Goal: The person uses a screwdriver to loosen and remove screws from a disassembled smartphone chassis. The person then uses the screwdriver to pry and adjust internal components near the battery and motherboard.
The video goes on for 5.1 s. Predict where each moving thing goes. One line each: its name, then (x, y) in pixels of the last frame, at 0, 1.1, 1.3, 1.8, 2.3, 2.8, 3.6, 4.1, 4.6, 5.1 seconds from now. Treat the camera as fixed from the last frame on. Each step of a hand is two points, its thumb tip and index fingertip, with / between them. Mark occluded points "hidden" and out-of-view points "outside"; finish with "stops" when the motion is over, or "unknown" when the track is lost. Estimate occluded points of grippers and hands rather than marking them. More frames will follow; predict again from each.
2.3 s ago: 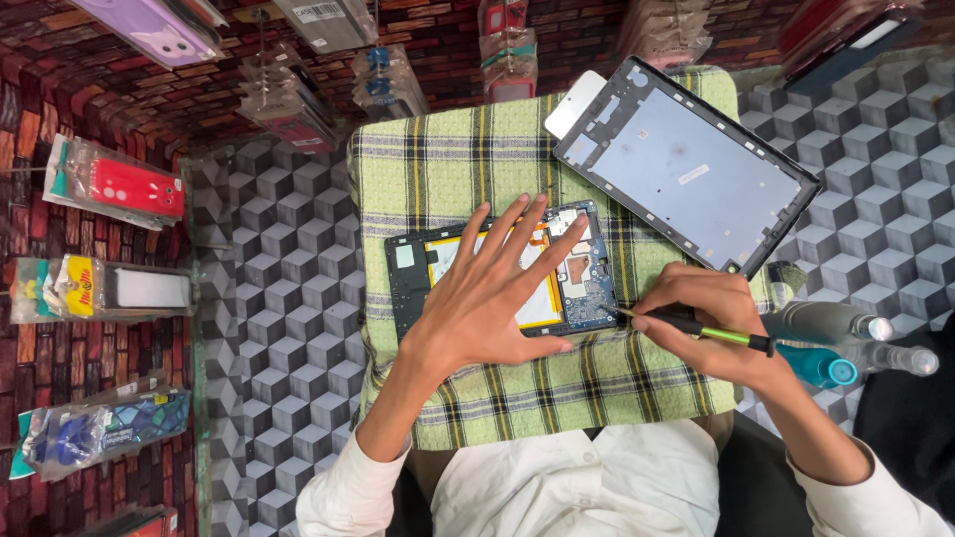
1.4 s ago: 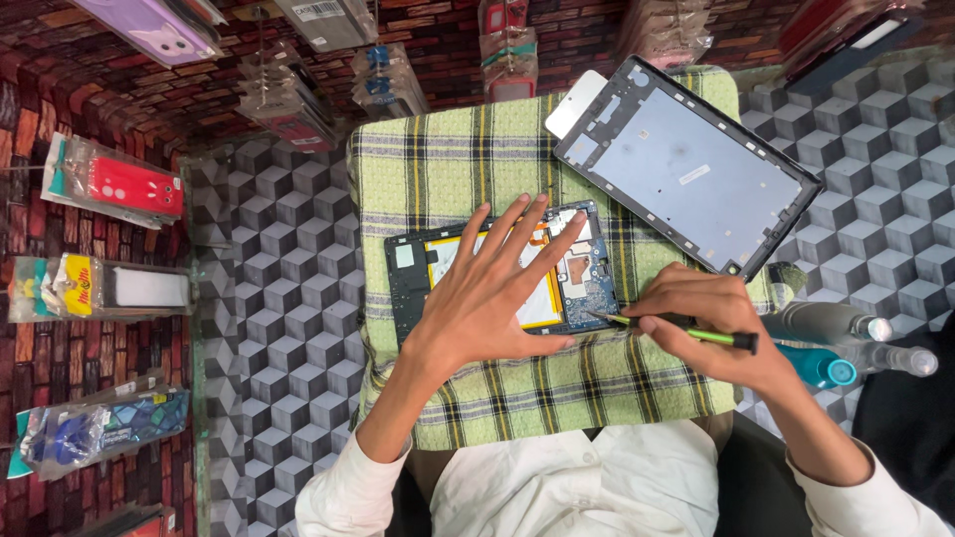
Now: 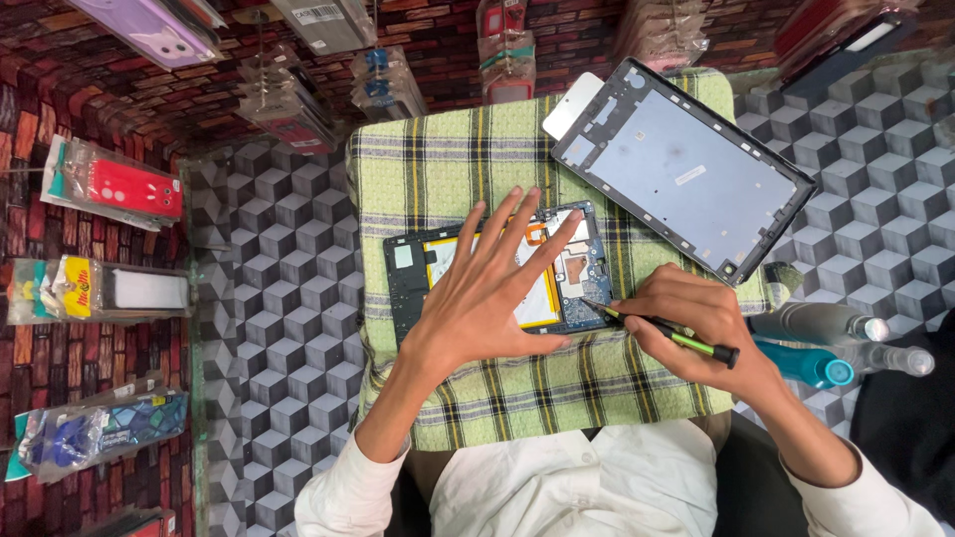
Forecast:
black and green screwdriver: (666, 331) (668, 327) (670, 326) (669, 325) (668, 325) (809, 224) (764, 197) (686, 220) (626, 226) (629, 229)
left hand: (565, 352)/(575, 214) (548, 268)/(538, 184) (531, 246)/(515, 168) (535, 247)/(512, 168) (546, 256)/(513, 168) (545, 254)/(520, 170) (546, 255)/(525, 176) (544, 267)/(542, 232) (538, 264)/(538, 241) (539, 266)/(534, 240)
right hand: (630, 323)/(618, 307) (634, 320)/(624, 304) (635, 318)/(625, 305) (640, 320)/(625, 301) (637, 319)/(625, 302) (758, 239)/(758, 225) (717, 207)/(728, 189) (644, 232)/(656, 209) (591, 240)/(594, 221) (591, 239)/(596, 222)

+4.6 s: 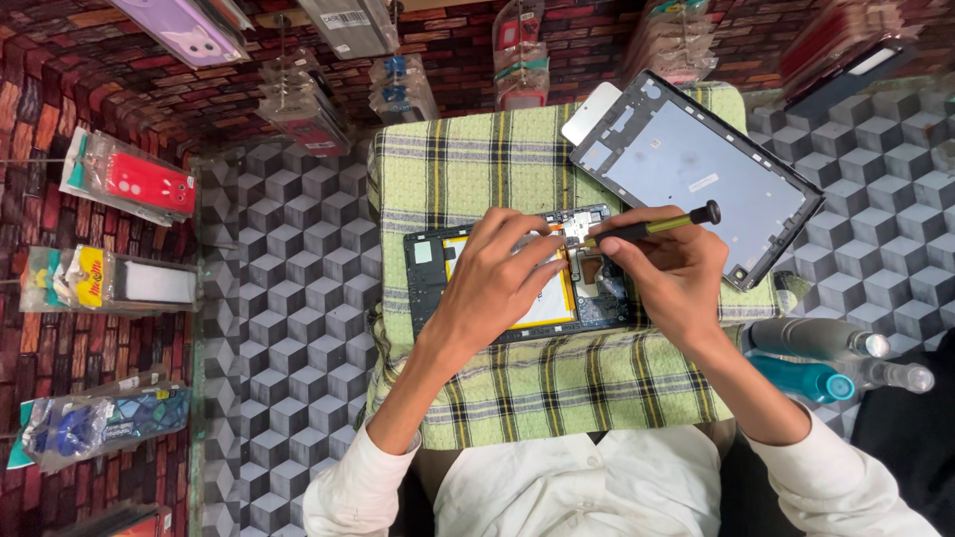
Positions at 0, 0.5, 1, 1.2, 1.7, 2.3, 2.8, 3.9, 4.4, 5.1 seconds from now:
black and green screwdriver: (645, 230) (648, 232) (646, 233) (647, 231) (648, 231) (641, 231) (638, 231) (661, 219) (675, 185) (666, 181)
left hand: (557, 265)/(557, 241) (557, 266)/(554, 241) (555, 264)/(553, 251) (555, 264)/(552, 255) (552, 269)/(550, 259) (552, 269)/(549, 259) (550, 270)/(550, 258) (564, 274)/(556, 225) (576, 287)/(544, 206) (598, 318)/(558, 221)
right hand: (610, 243)/(613, 224) (611, 241)/(615, 225) (611, 244)/(614, 224) (611, 244)/(614, 224) (612, 242)/(618, 224) (608, 244)/(610, 230) (606, 246)/(605, 231) (624, 234)/(719, 159) (647, 200)/(732, 145) (636, 198)/(717, 140)

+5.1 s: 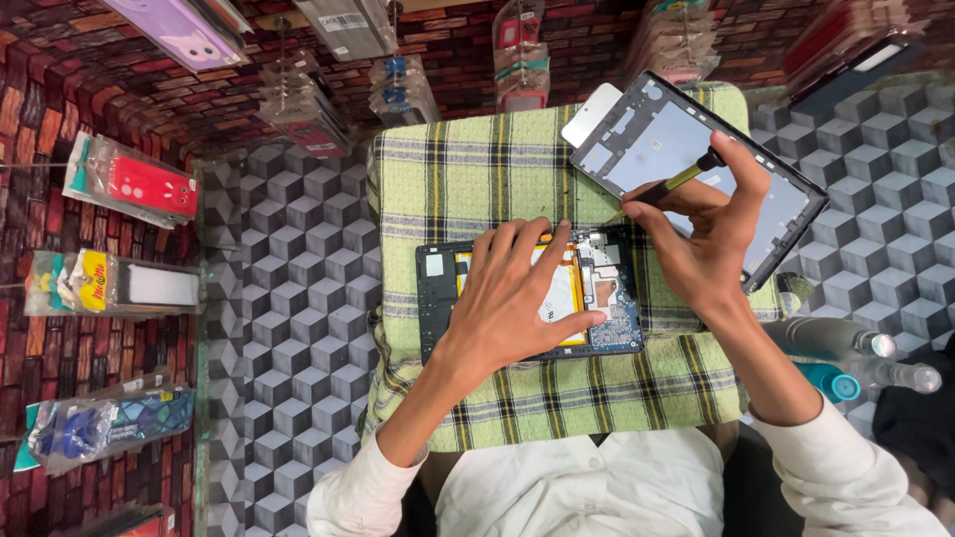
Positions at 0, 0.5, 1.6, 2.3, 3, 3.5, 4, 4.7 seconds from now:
black and green screwdriver: (666, 186) (663, 190) (618, 205) (608, 213) (617, 210) (620, 212) (620, 211) (620, 200)
right hand: (636, 203)/(716, 146) (635, 208)/(709, 144) (614, 220)/(634, 176) (578, 228)/(612, 189) (589, 210)/(628, 176) (581, 226)/(631, 186) (588, 220)/(633, 186) (610, 219)/(642, 175)

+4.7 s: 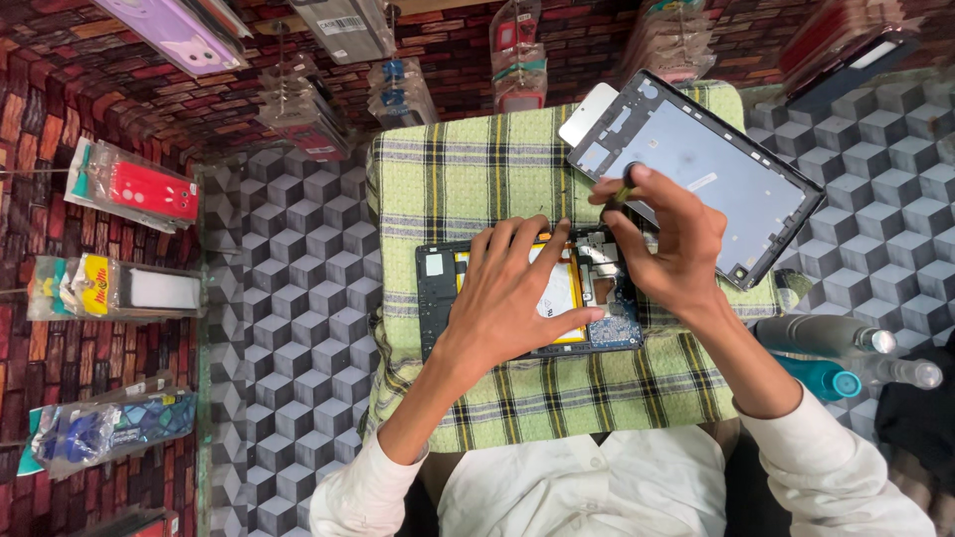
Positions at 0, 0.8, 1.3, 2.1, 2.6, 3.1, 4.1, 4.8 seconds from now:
black and green screwdriver: (618, 198) (614, 199) (619, 203) (704, 240) (703, 243) (701, 243) (699, 248) (675, 242)
left hand: (599, 320)/(558, 227) (599, 319)/(558, 228) (600, 321)/(559, 227) (599, 324)/(558, 230) (598, 322)/(559, 231) (586, 293)/(561, 228) (572, 266)/(553, 228) (590, 296)/(556, 230)
right hand: (608, 218)/(639, 173) (608, 222)/(636, 173) (591, 211)/(641, 162) (675, 250)/(759, 208) (669, 254)/(751, 212) (669, 254)/(748, 215) (663, 263)/(759, 218) (651, 266)/(722, 204)

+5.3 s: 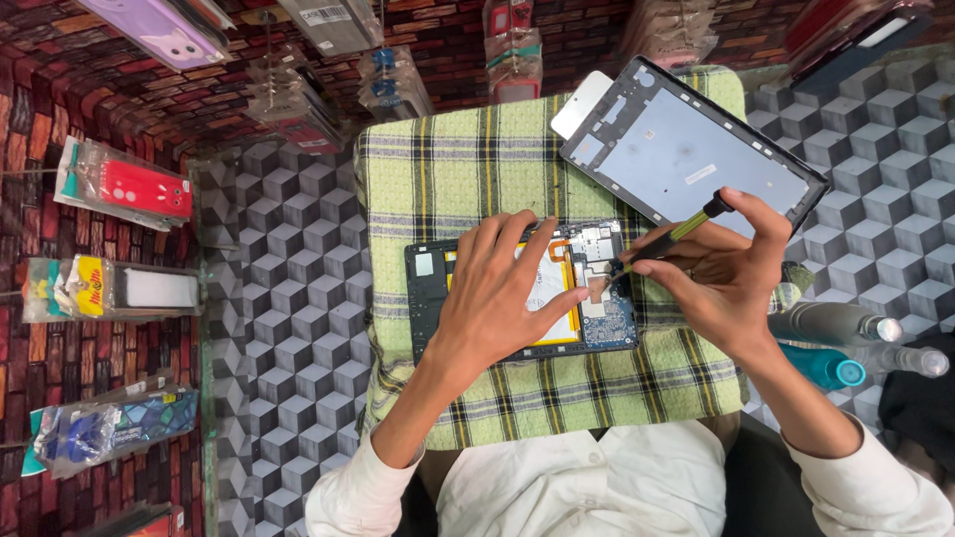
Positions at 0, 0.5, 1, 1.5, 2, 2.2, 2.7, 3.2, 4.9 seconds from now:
black and green screwdriver: (670, 237) (667, 246) (673, 248) (672, 253) (670, 250) (668, 252) (672, 254) (671, 253) (662, 260)
right hand: (645, 262)/(719, 195) (642, 268)/(712, 209) (646, 268)/(720, 204) (647, 275)/(716, 211) (644, 274)/(712, 207) (643, 277)/(708, 206) (645, 279)/(709, 209) (645, 279)/(709, 212) (640, 288)/(692, 209)

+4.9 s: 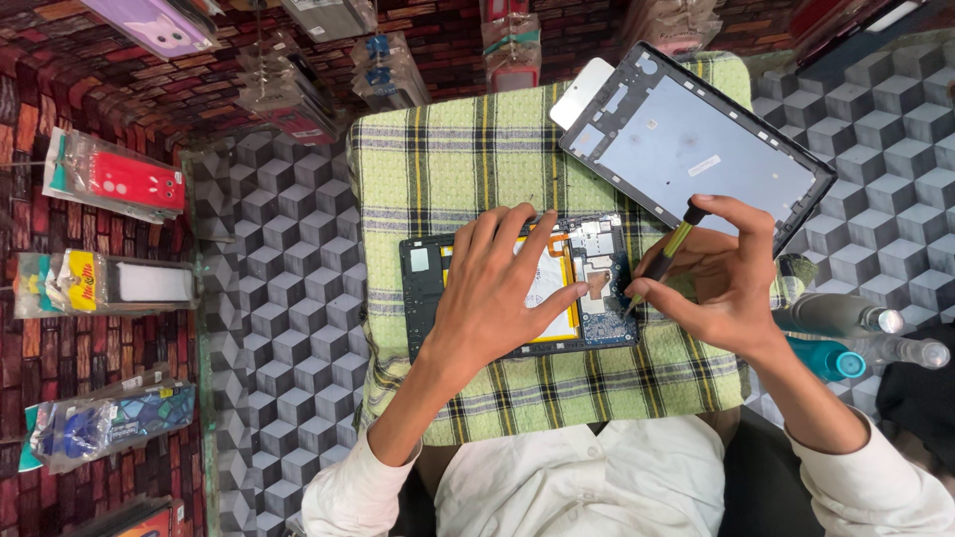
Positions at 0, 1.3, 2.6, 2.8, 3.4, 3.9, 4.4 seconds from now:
black and green screwdriver: (666, 255) (665, 262) (680, 237) (681, 238) (669, 195) (666, 203) (672, 228)
opened tablet chassis with battery and motherboard: (518, 288) (516, 287) (521, 268) stops
left hand: (581, 290)/(546, 216) (579, 290)/(545, 216) (551, 351)/(570, 218) (546, 350)/(545, 209) (527, 297)/(502, 185) (481, 237)/(495, 181) (500, 242)/(496, 197)
right hand: (642, 284)/(697, 202) (644, 289)/(696, 209) (649, 260)/(731, 185) (651, 260)/(733, 184) (638, 218)/(726, 148) (633, 226)/(716, 158) (638, 251)/(722, 181)

